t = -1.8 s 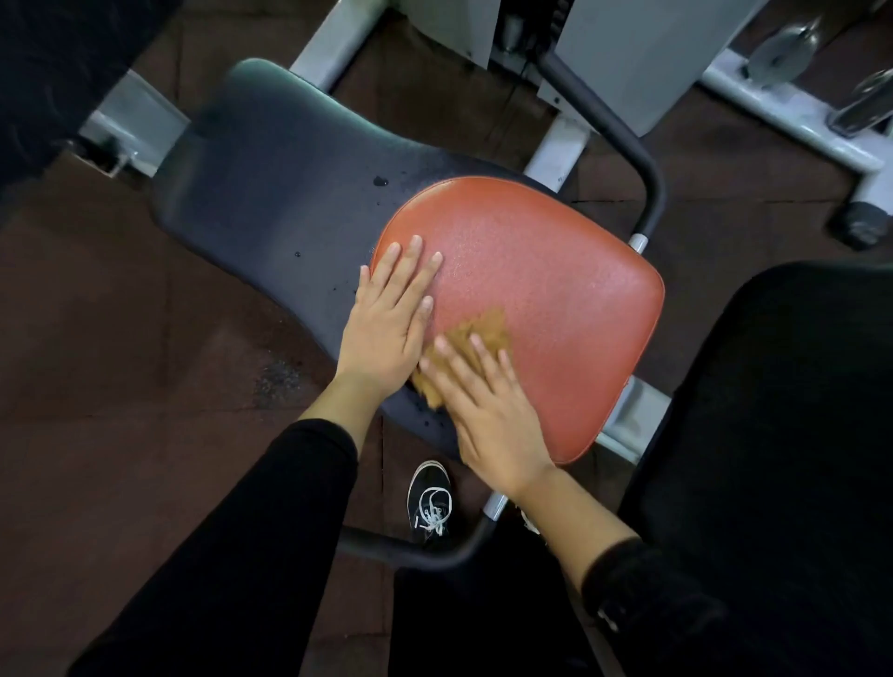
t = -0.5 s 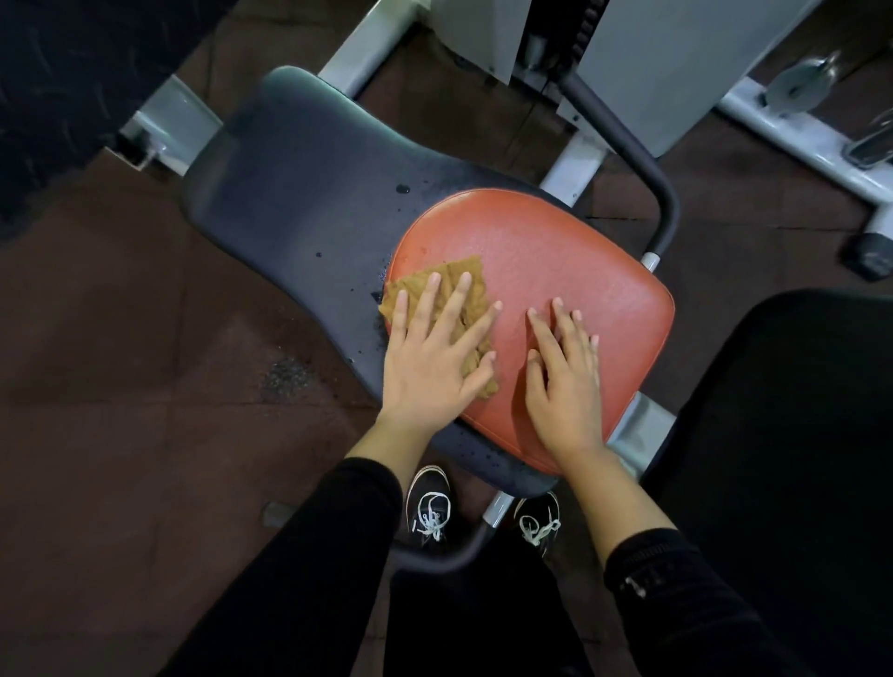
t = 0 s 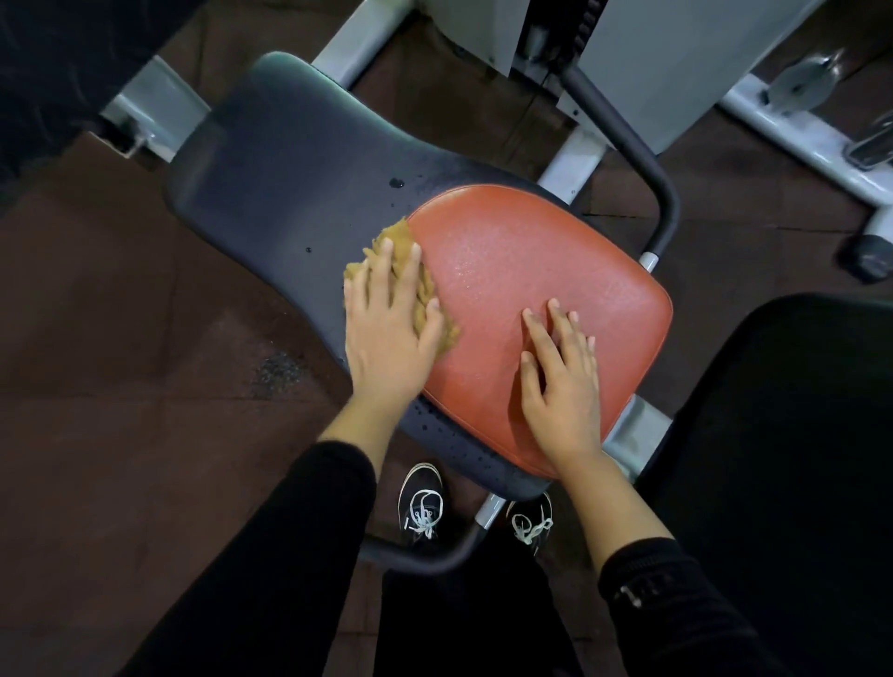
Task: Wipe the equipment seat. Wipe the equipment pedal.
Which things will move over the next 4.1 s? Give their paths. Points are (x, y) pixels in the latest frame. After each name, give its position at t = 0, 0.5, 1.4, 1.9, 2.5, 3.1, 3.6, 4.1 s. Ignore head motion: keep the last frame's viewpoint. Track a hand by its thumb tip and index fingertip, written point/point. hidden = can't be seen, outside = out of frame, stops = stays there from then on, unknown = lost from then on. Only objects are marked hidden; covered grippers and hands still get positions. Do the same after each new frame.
mustard-yellow cleaning cloth: (399, 283) (430, 262) (417, 254) (459, 276) (471, 275) (483, 331) (527, 558) outside
left hand: (432, 298)/(415, 248) (468, 285)/(460, 228) (447, 259)/(431, 212) (508, 312)/(499, 266) (423, 298)/(406, 250) (443, 343)/(423, 291) outside/(384, 544) unknown
right hand: (531, 353)/(530, 308) (531, 353)/(529, 308) (532, 351)/(529, 307) (546, 345)/(545, 305) (449, 293)/(469, 239) (497, 337)/(474, 281) (562, 643)/(514, 471) outside

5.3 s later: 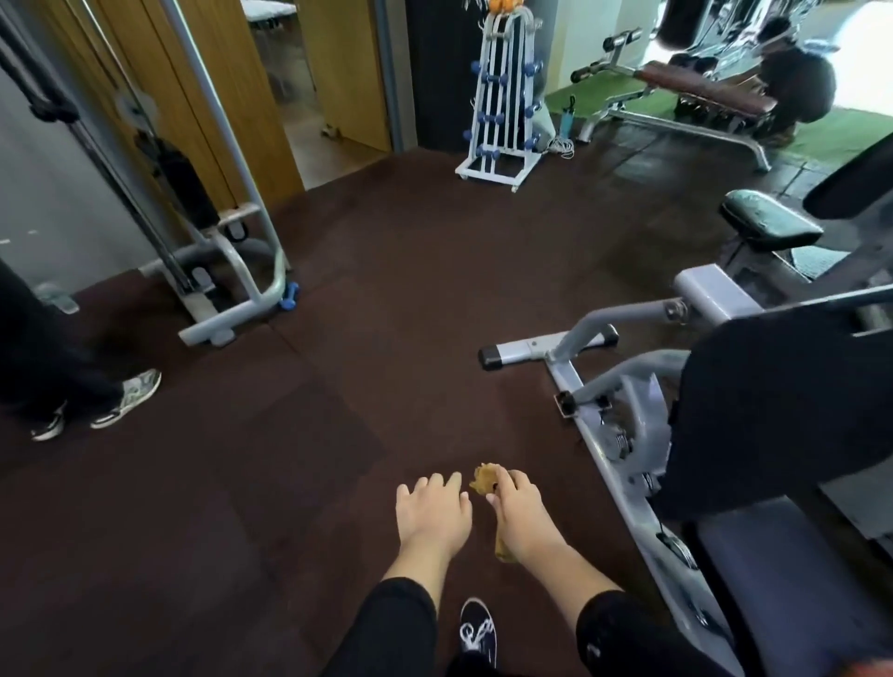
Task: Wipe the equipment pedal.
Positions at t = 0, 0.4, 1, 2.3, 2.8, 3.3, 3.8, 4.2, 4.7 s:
mustard-yellow cleaning cloth: (488, 490) (453, 345) (448, 235) (550, 126) (620, 118) (693, 129) (760, 152) (780, 206) (777, 225)
left hand: (463, 487)/(457, 468) (436, 339)/(435, 333) (429, 223)/(430, 220) (543, 116)/(548, 118) (613, 106)/(619, 110) (688, 112)/(695, 117) (761, 139)/(772, 144) (773, 187)/(788, 190) (762, 217)/(778, 220)
right hand: (490, 495)/(491, 468) (454, 346)/(459, 334) (447, 236)/(455, 230) (549, 127)/(560, 123) (620, 117)/(630, 116) (688, 129)/(700, 130) (753, 152)/(769, 154) (774, 204)/(786, 210) (764, 224)/(779, 221)

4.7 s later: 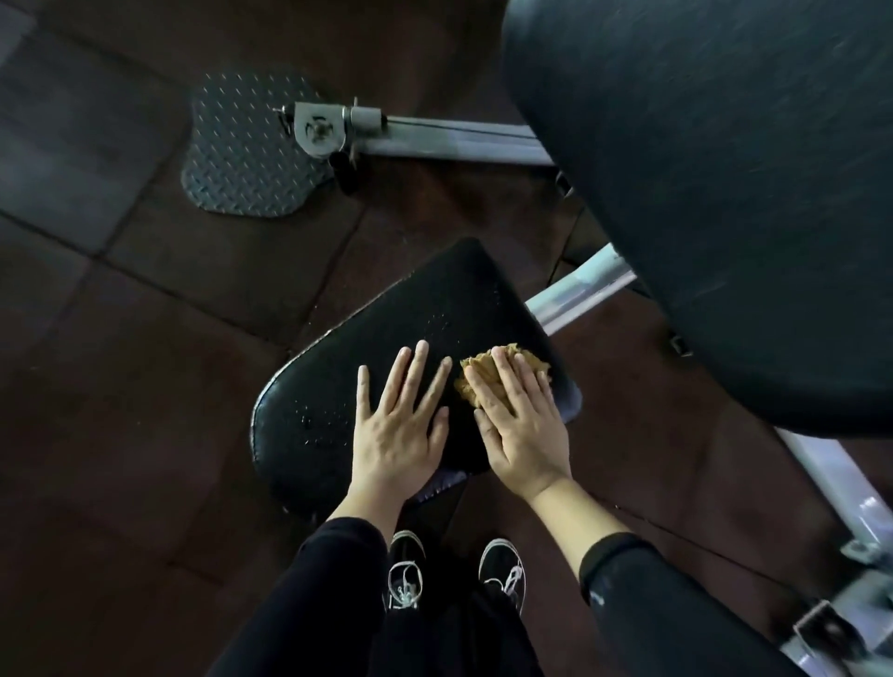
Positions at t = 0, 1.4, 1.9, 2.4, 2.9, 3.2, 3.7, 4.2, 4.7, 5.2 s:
mustard-yellow cleaning cloth: (501, 378) (505, 379) (529, 378) (467, 295) (456, 249) (452, 291) (472, 293) (467, 257) (453, 316) (387, 288)
left hand: (443, 410)/(440, 358) (441, 409)/(437, 358) (437, 404)/(426, 354) (406, 362)/(377, 315) (406, 363)/(377, 314) (406, 364)/(378, 316) (406, 363)/(377, 314) (405, 362)/(378, 314) (337, 381)/(312, 337) (332, 393)/(307, 351)
right hand: (481, 410)/(474, 366) (479, 404)/(481, 360) (507, 405)/(510, 361) (451, 322)/(434, 287) (459, 261)/(446, 236) (434, 320)/(423, 282) (459, 316)/(452, 278) (464, 276)/(461, 240) (434, 343)/(425, 301) (364, 304)/(359, 275)

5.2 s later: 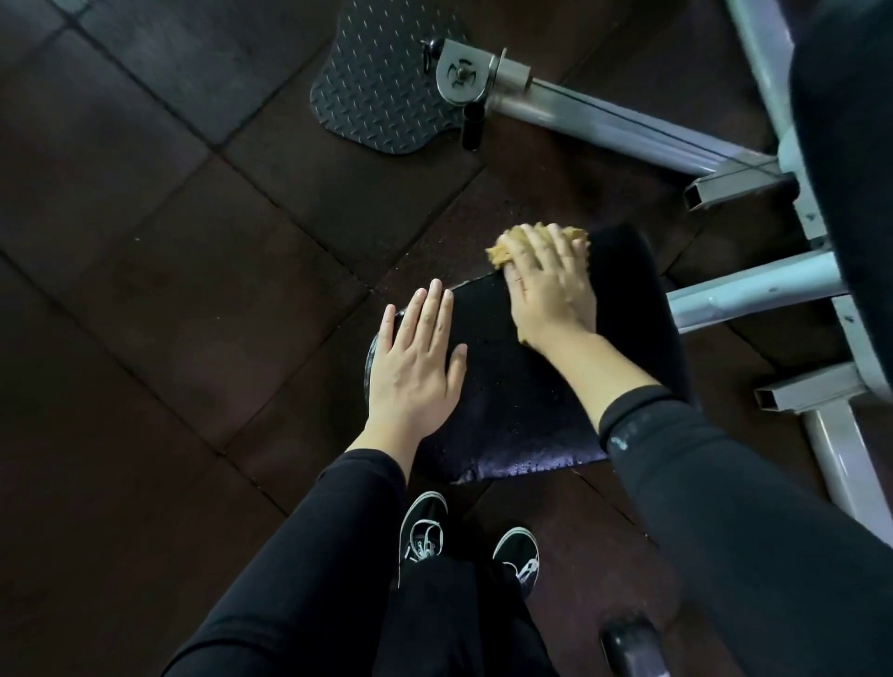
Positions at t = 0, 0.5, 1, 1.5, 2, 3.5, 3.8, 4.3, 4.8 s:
mustard-yellow cleaning cloth: (537, 254) (584, 263) (590, 285) (571, 358) (599, 378) (544, 430) (522, 374) (494, 355) (427, 348)
left hand: (458, 344)/(441, 295) (456, 346)/(437, 297) (456, 345)/(437, 297) (461, 349)/(442, 298) (447, 400)/(433, 346) (448, 402)/(433, 342) (441, 404)/(413, 346) (436, 408)/(373, 388) (422, 417)/(373, 391)
right hand: (512, 264)/(509, 233) (557, 284)/(560, 241) (569, 307)/(568, 263) (552, 389)/(548, 341) (568, 396)/(574, 350) (567, 474)/(509, 429) (517, 407)/(489, 360) (496, 392)/(457, 357) (430, 378)/(394, 353)

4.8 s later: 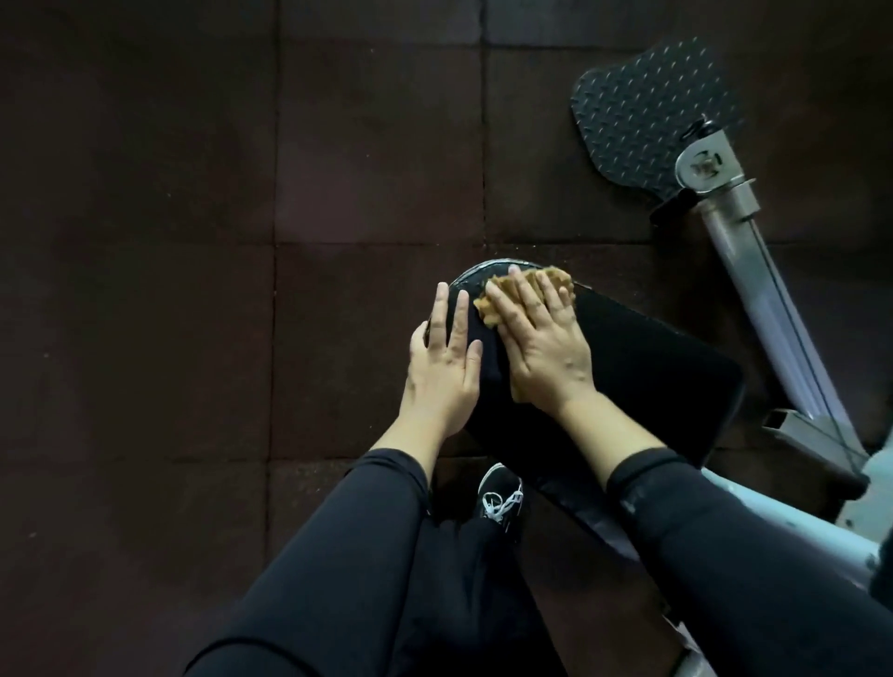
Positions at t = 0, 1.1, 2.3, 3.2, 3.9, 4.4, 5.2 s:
mustard-yellow cleaning cloth: (523, 303) (553, 309) (470, 287) (511, 264) (494, 290) (473, 316) (439, 353)
left hand: (476, 341)/(460, 291) (476, 342)/(457, 290) (462, 354)/(434, 308) (465, 353)/(434, 309) (427, 336)/(432, 311) (526, 364)/(501, 301) (481, 387)/(448, 330)
right hand: (504, 324)/(497, 283) (527, 335)/(525, 293) (458, 314)/(442, 285) (508, 283)/(502, 248) (468, 320)/(457, 277) (548, 304)/(554, 263) (547, 304)/(556, 264)

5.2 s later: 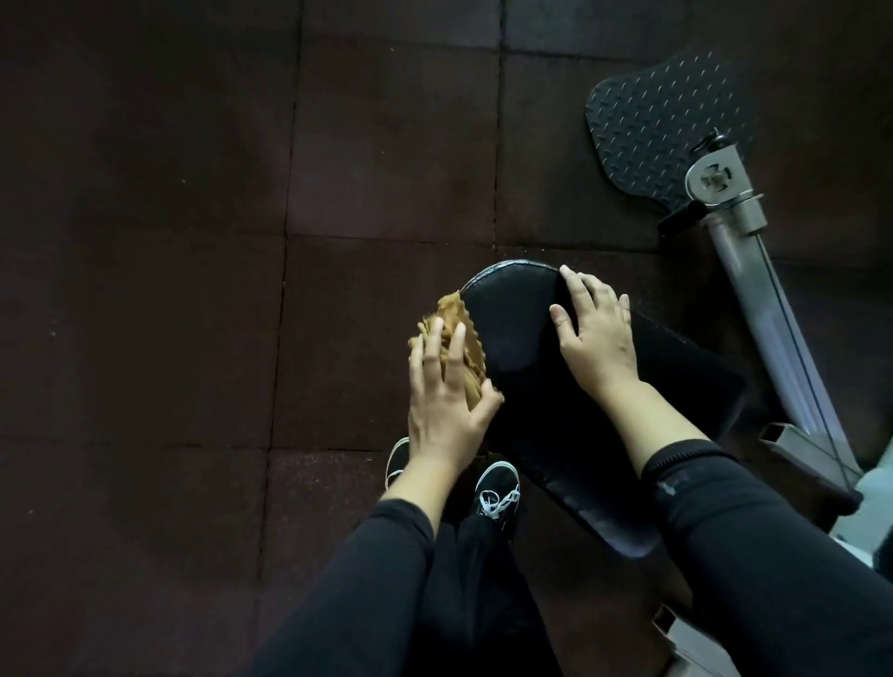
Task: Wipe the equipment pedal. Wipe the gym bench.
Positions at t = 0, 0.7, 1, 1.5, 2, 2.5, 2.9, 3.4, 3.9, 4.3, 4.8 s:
mustard-yellow cleaning cloth: (451, 348) (453, 346) (472, 329) (529, 304) (533, 303) (602, 323) (753, 302) (387, 289) outside outside outside
left hand: (490, 382)/(461, 325) (491, 369)/(447, 318) (524, 386)/(501, 326) (513, 332)/(505, 282) (498, 336)/(489, 281) (582, 312)/(542, 254) (664, 294)/(576, 168) (151, 241)/(150, 117) unknown
right hand: (558, 305)/(568, 266) (558, 306)/(568, 266) (561, 306)/(568, 270) (530, 306)/(547, 269) (528, 333)/(515, 279) (624, 320)/(603, 248) (796, 328)/(768, 146) (446, 459)/(331, 121) outside outside outside

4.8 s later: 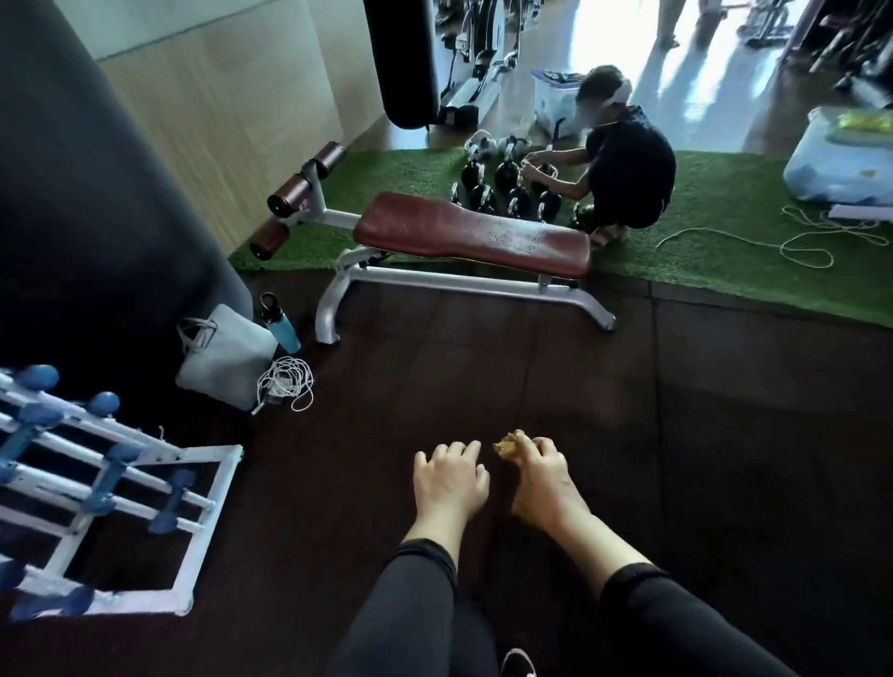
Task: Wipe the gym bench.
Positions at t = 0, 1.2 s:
mustard-yellow cleaning cloth: (512, 459) (532, 220)
left hand: (481, 461)/(474, 437) (505, 211)/(506, 206)
right hand: (519, 496)/(518, 430) (534, 225)/(540, 213)

